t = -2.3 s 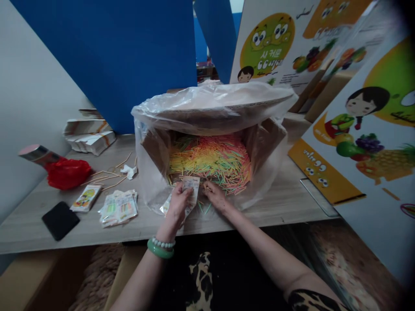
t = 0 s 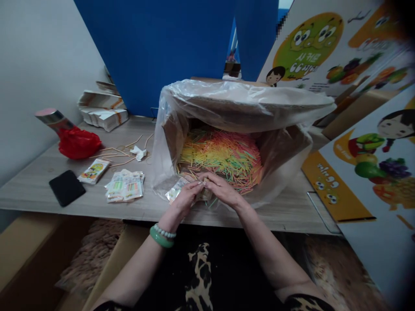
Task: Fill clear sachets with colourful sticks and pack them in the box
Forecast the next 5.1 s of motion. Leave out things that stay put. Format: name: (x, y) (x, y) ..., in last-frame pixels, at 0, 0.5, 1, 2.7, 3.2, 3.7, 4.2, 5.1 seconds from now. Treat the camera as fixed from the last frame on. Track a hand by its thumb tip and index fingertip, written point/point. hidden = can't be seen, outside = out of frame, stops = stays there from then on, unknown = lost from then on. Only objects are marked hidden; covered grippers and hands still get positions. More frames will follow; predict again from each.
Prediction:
clear printed sachet: (204, 193) (192, 196) (162, 184) (141, 188) stops
clear printed sachet: hidden hidden hidden (182, 187) (183, 195) (178, 193) (206, 184) (198, 184)
left hand: (207, 185)/(208, 188) (197, 186)/(195, 187) (165, 180)/(165, 174) (188, 187)/(187, 180) (187, 194)/(188, 190) (181, 190)/(181, 186) (211, 184)/(210, 181) (202, 183)/(203, 178)
right hand: (204, 183)/(202, 181) (202, 191)/(205, 194) (203, 193)/(204, 199) (203, 159)/(201, 159) (189, 146)/(193, 144) (209, 149)/(209, 152) (208, 189)/(202, 183) (208, 189)/(204, 190)

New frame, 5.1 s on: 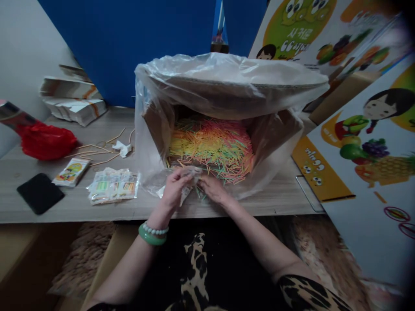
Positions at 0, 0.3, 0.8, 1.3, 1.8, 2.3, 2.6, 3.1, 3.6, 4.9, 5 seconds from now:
clear printed sachet: (189, 178) (178, 192) (188, 199) (190, 199) (208, 178) (192, 176) (190, 177) (192, 184) (196, 184) (184, 181) (177, 186)
small bunch of colourful sticks: hidden hidden hidden hidden hidden hidden (204, 171) (209, 164) (199, 168) hidden hidden
left hand: (193, 177)/(193, 172) (181, 184)/(178, 183) (189, 203)/(189, 202) (190, 203)/(191, 202) (207, 179)/(208, 182) (198, 174)/(196, 172) (195, 173)/(194, 175) (195, 181)/(189, 187) (199, 184)/(190, 189) (182, 176)/(187, 174) (174, 177)/(179, 175)
right hand: (201, 182)/(196, 183) (197, 188)/(199, 186) (199, 186)/(200, 184) (208, 173)/(212, 176) (200, 179)/(194, 176) (202, 182)/(196, 182) (203, 179)/(200, 179) (212, 159)/(213, 161) (202, 156)/(202, 159) (185, 181)/(182, 180) (181, 184)/(177, 184)

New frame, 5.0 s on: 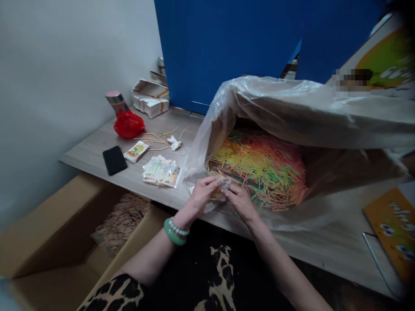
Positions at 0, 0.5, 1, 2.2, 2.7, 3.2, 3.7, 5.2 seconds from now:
clear printed sachet: (219, 189) (168, 169) (169, 173) stops
clear printed sachet: hidden hidden (207, 193) (211, 183) (249, 188) (232, 181) (227, 188) (235, 190)
stack of empty clear sachets: (198, 190) (205, 195) (210, 201) (231, 198) stops
small bunch of colourful sticks: hidden hidden hidden (235, 147) (240, 166) (245, 187) (254, 182) (242, 183)
left hand: (223, 181)/(225, 180) (171, 165)/(169, 164) (203, 187)/(200, 188) (217, 184)/(214, 177) (246, 192)/(250, 193) (237, 182)/(235, 182) (233, 188)/(223, 193) (240, 190)/(236, 197)
right hand: (223, 188)/(218, 187) (214, 191)/(219, 186) (217, 191)/(217, 188) (236, 156)/(231, 154) (239, 184)/(236, 184) (239, 189)/(237, 188) (257, 175)/(256, 172) (243, 177)/(242, 180)

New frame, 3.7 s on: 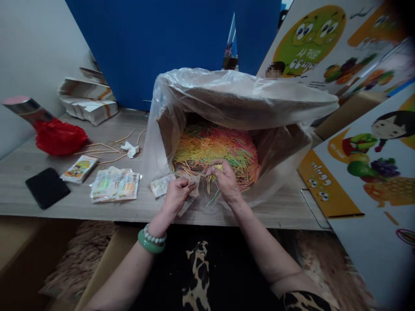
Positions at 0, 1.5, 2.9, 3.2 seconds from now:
clear printed sachet: (191, 186) (197, 187) (173, 194) (146, 193)
small bunch of colourful sticks: (212, 175) (202, 178) hidden hidden
left hand: (197, 184)/(189, 192) (201, 185)/(200, 193) (176, 186)/(181, 189) (149, 183)/(151, 182)
right hand: (213, 167)/(213, 164) (201, 172)/(202, 175) (180, 192)/(182, 195) (185, 188)/(184, 190)

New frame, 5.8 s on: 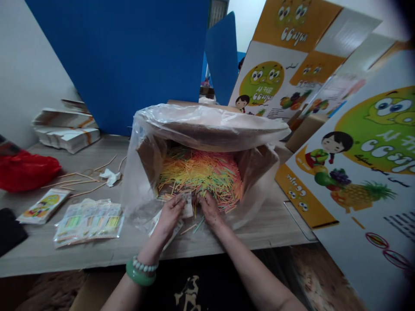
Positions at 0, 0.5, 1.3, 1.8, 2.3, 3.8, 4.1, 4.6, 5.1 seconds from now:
clear printed sachet: (185, 205) (182, 215) (184, 218) (188, 219) (186, 221) (115, 219) (100, 219) stops
clear printed sachet: hidden hidden hidden hidden hidden hidden hidden (171, 219) (161, 220)
stack of empty clear sachets: (165, 229) hidden hidden hidden hidden (156, 233) (160, 231) stops
small bunch of colourful sticks: (202, 197) (201, 197) (204, 199) (192, 195) (187, 203) hidden hidden hidden hidden
left hand: (189, 200)/(192, 197) (190, 210)/(186, 216) (188, 211)/(179, 220) (190, 213)/(180, 222) (191, 216)/(184, 223) (113, 210)/(116, 216) (99, 210)/(96, 207) (176, 218)/(176, 221) (165, 213)/(164, 213)
right hand: (198, 197)/(198, 200) (202, 195)/(201, 199) (202, 194)/(202, 195) (194, 185)/(193, 188) (184, 196)/(185, 199) (178, 215)/(176, 215) (178, 222)/(180, 220) (181, 213)/(174, 217) (182, 179)/(179, 177)

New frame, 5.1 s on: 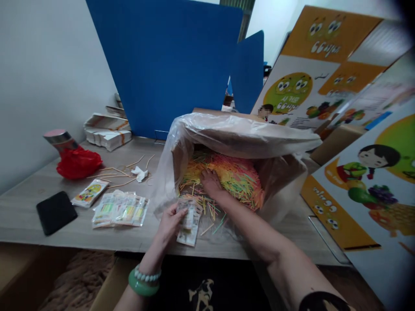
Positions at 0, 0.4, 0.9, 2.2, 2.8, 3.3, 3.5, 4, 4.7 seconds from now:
clear printed sachet: (186, 215) (184, 214) (190, 211) (223, 222) (213, 220) (208, 219) (206, 217) (207, 223) (207, 224)
small bunch of colourful sticks: hidden hidden hidden hidden hidden (218, 209) (216, 209) (218, 202) (209, 206)
left hand: (190, 209)/(189, 210) (189, 209)/(186, 210) (195, 208)/(193, 209) (218, 226)/(224, 231) (218, 217)/(219, 220) (215, 214)/(211, 216) (212, 215)/(206, 220) (210, 219)/(206, 223) (212, 217)/(207, 224)
right hand: (204, 180)/(200, 178) (207, 174)/(204, 174) (223, 183)/(222, 183) (217, 216)/(214, 209) (214, 214)/(210, 210) (217, 216)/(212, 212) (218, 212)/(215, 214) (222, 192)/(223, 195) (206, 205)/(206, 208)

